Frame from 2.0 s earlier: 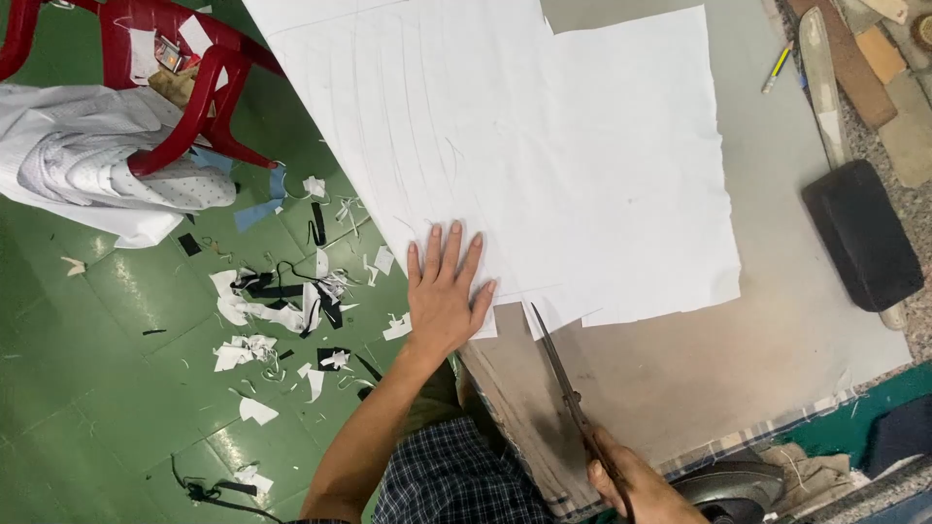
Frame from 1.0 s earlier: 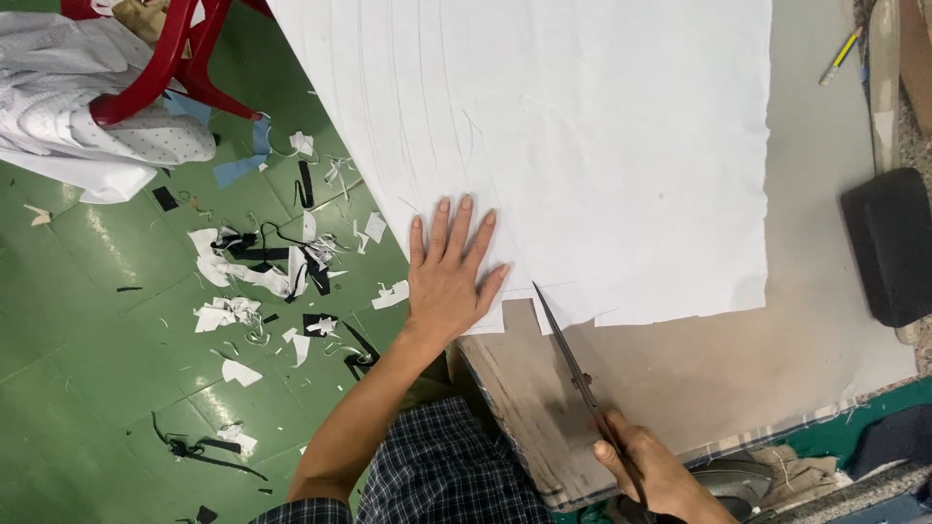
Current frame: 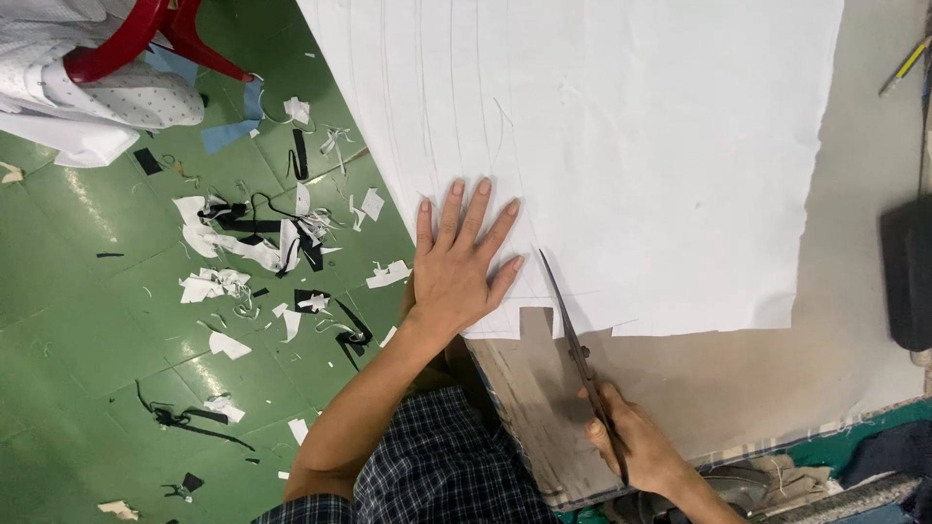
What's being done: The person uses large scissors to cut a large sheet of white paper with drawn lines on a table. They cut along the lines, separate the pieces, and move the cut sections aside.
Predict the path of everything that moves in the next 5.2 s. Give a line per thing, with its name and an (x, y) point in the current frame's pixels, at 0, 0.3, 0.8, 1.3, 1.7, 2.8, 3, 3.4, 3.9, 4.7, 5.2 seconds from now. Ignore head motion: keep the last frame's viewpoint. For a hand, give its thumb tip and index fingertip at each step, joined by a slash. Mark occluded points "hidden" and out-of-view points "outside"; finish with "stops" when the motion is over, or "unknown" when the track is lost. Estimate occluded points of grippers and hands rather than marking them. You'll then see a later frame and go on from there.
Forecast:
large dark metal scissors: (580, 355) (580, 355) (585, 357) (566, 322) (566, 320) (555, 289) (550, 282) stops
white sheet with drawn lines: (466, 138) (463, 145) (459, 127) (454, 98) (454, 102) (439, 41) stops
left hand: (525, 255)/(517, 201) (524, 254)/(517, 200) (514, 244)/(508, 187) (508, 221)/(507, 163) (508, 220)/(506, 163) (497, 156)/(499, 92) stops
right hand: (592, 421)/(576, 399) (590, 420)/(579, 407) (602, 419)/(579, 406) (580, 387)/(561, 372) (578, 385)/(560, 374) (562, 349)/(545, 341) (553, 341)/(539, 346) (552, 338)/(540, 353) (563, 340)/(535, 344) (548, 336)/(530, 318) (540, 336)/(530, 342)

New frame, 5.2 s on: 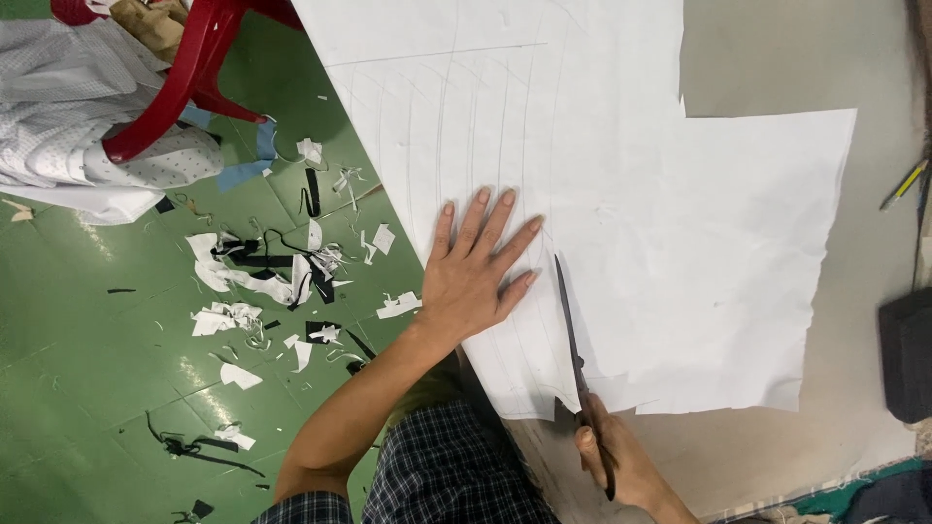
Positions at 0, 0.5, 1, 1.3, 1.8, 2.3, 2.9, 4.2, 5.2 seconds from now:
large dark metal scissors: (578, 365) (576, 365) (579, 372) (570, 348) (567, 334) (565, 328) (562, 328) (552, 293) (546, 257)
left hand: (539, 271)/(542, 216) (538, 269)/(541, 215) (537, 270)/(538, 214) (534, 269)/(530, 210) (536, 268)/(530, 209) (535, 268)/(531, 209) (535, 269)/(530, 207) (530, 268)/(516, 204) (529, 268)/(511, 202)
right hand: (578, 433)/(562, 421) (575, 430)/(555, 416) (588, 436)/(571, 377) (581, 418)/(548, 384) (569, 400)/(544, 399) (563, 391)/(546, 357) (556, 386)/(549, 343) (542, 351)/(535, 311) (538, 315)/(521, 299)

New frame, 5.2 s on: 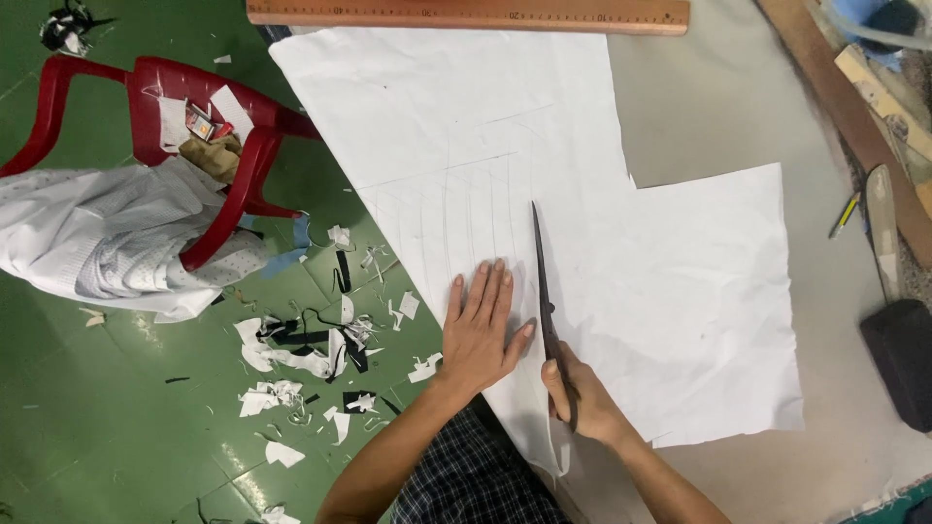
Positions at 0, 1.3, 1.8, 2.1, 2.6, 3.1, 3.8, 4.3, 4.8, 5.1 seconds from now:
large dark metal scissors: (548, 311) (546, 308) (544, 309) (542, 289) (537, 270) (536, 270) (537, 272) (533, 238) (562, 290) (648, 413)
white sheet with drawn lines: (478, 245) (481, 261) (482, 262) (481, 261) (483, 264) (484, 265) (481, 265) (479, 266) (461, 264) (456, 248)
left hand: (532, 323)/(509, 272) (526, 185)/(538, 137) (525, 184)/(537, 136) (523, 183)/(527, 128) (521, 181)/(526, 128) (522, 180)/(526, 127) (523, 180)/(524, 127) (519, 180)/(519, 126) (528, 183)/(527, 127) (565, 183)/(571, 120)
right hand: (544, 362)/(533, 350) (539, 353)/(531, 330) (540, 354)/(519, 351) (536, 334)/(523, 325) (527, 313)/(520, 329) (525, 314)/(515, 318) (531, 317)/(520, 336) (523, 281)/(514, 298) (563, 341)/(542, 352) (606, 451)/(606, 440)

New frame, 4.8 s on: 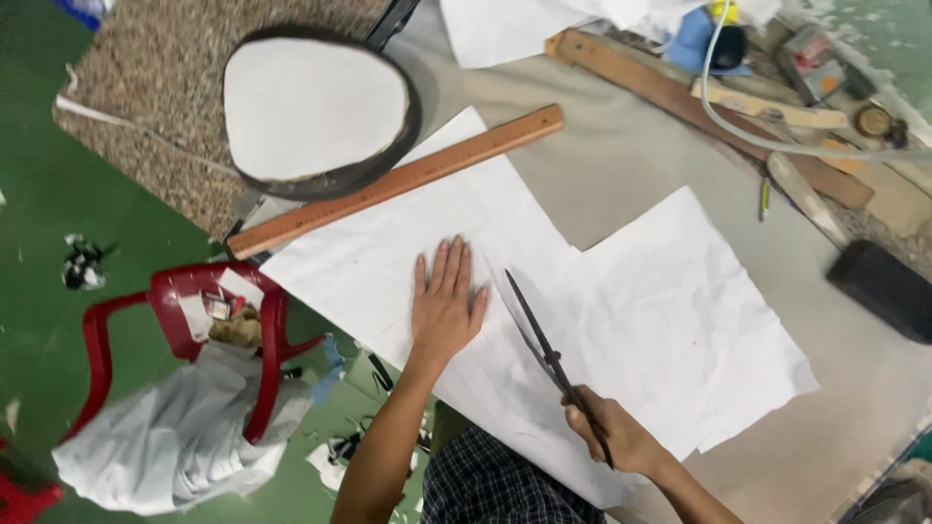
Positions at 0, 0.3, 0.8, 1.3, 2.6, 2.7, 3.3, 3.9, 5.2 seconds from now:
large dark metal scissors: (552, 360) (688, 430) (771, 463) (740, 447) (744, 434) (748, 433) (745, 437) stops
plain white notched offcut: (648, 313) (648, 313) (648, 313) (648, 313) (648, 313) (648, 313) (648, 313) (648, 313) (625, 332)
left hand: (486, 288)/(466, 246) (514, 277)/(496, 230) (613, 333)/(636, 297) (608, 322)/(630, 287) (597, 312)/(583, 273) (600, 319)/(590, 288) (501, 380)/(490, 377) (502, 388)/(491, 386) (590, 334)/(587, 319)
right hand: (568, 408)/(559, 416) (652, 474)/(652, 459) (705, 467)/(731, 475) (677, 445)/(713, 453) (681, 449)/(723, 451) stops

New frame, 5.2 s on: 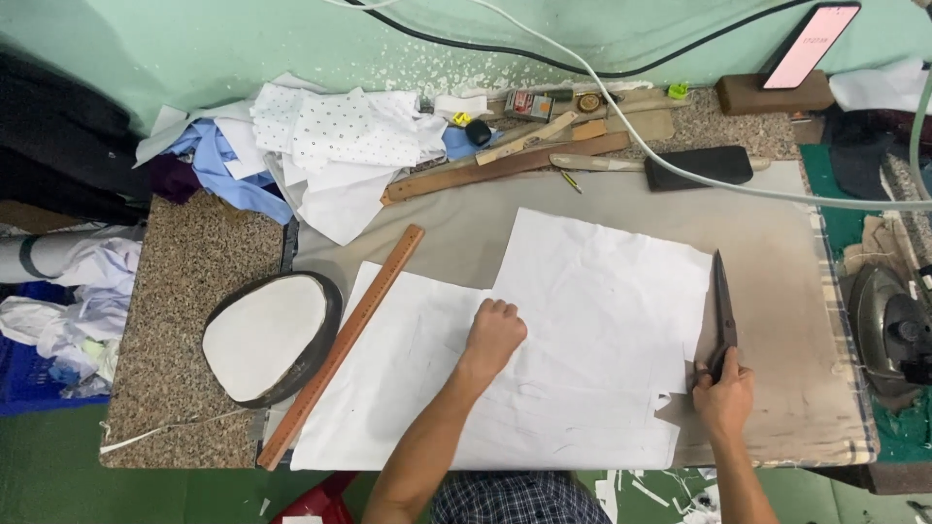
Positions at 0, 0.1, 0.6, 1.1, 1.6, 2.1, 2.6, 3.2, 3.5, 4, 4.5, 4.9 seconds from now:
large dark metal scissors: (725, 322) (725, 316) (724, 302) stops
white sheet with drawn lines: (478, 422) (478, 422) (478, 422) (468, 413) (484, 408) (495, 393) (501, 382) (502, 383) (492, 400) (492, 398) (487, 398) (505, 393)
plain white notched offcut: (572, 310) (573, 306) (580, 301) (404, 238) (363, 226) stops
left hand: (539, 327)/(531, 319) (548, 333)/(540, 325) (595, 363)/(581, 342) (335, 247)/(331, 242) (374, 321)/(361, 306) (427, 327)/(415, 300) (430, 316)/(415, 288) (438, 337)/(410, 310) (439, 367)/(414, 331) (617, 410)/(596, 367) (562, 437)/(555, 391) (471, 377)/(460, 338)
right hand: (707, 369)/(734, 343) (709, 366)/(731, 341) (713, 354)/(730, 326) (626, 402)/(638, 377) (588, 416)/(604, 388) (576, 373)/(583, 340) (577, 349)/(582, 319) (583, 371)/(589, 338) (594, 436)/(600, 395) (716, 354)/(728, 336) (648, 397)/(658, 369) (588, 404)/(606, 369)

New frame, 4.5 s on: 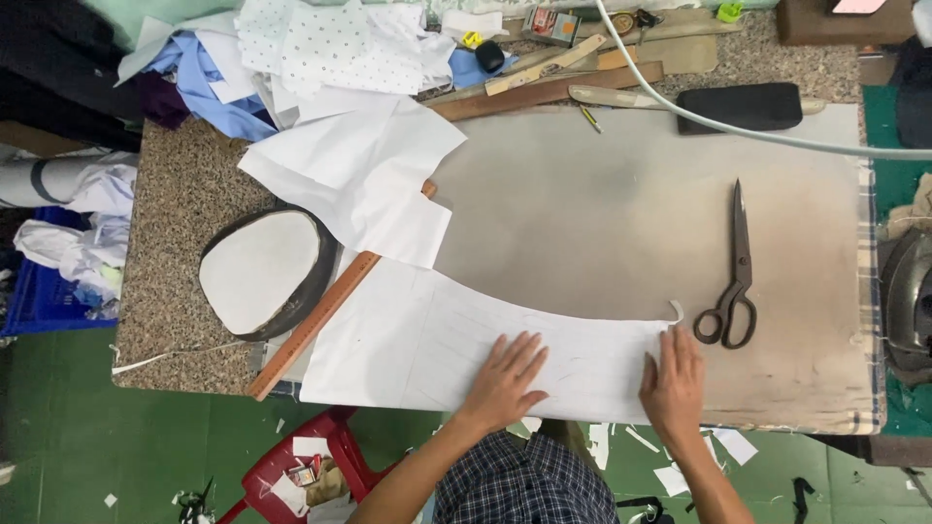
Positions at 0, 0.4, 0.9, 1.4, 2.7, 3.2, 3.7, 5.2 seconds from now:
large dark metal scissors: (740, 271) (740, 271) (740, 271) (740, 271) (756, 262) (815, 266) (661, 257) (538, 429)
white sheet with drawn lines: (481, 349) (500, 344) (540, 303) (546, 292) (566, 300) (569, 303) (568, 287) (564, 253)
left hand: (552, 393)/(549, 347) (465, 328)/(456, 288) (499, 240)/(481, 209) (452, 287)/(430, 253) (441, 316)/(414, 283) (447, 313)/(426, 281) (455, 278)/(431, 247) (477, 348)/(457, 311)
right hand: (646, 359)/(660, 331) (583, 361)/(606, 327) (618, 232)/(631, 204) (612, 313)/(630, 281) (741, 302)/(782, 280) (781, 299)/(790, 301) (652, 289)/(685, 255) (545, 477)/(537, 466)

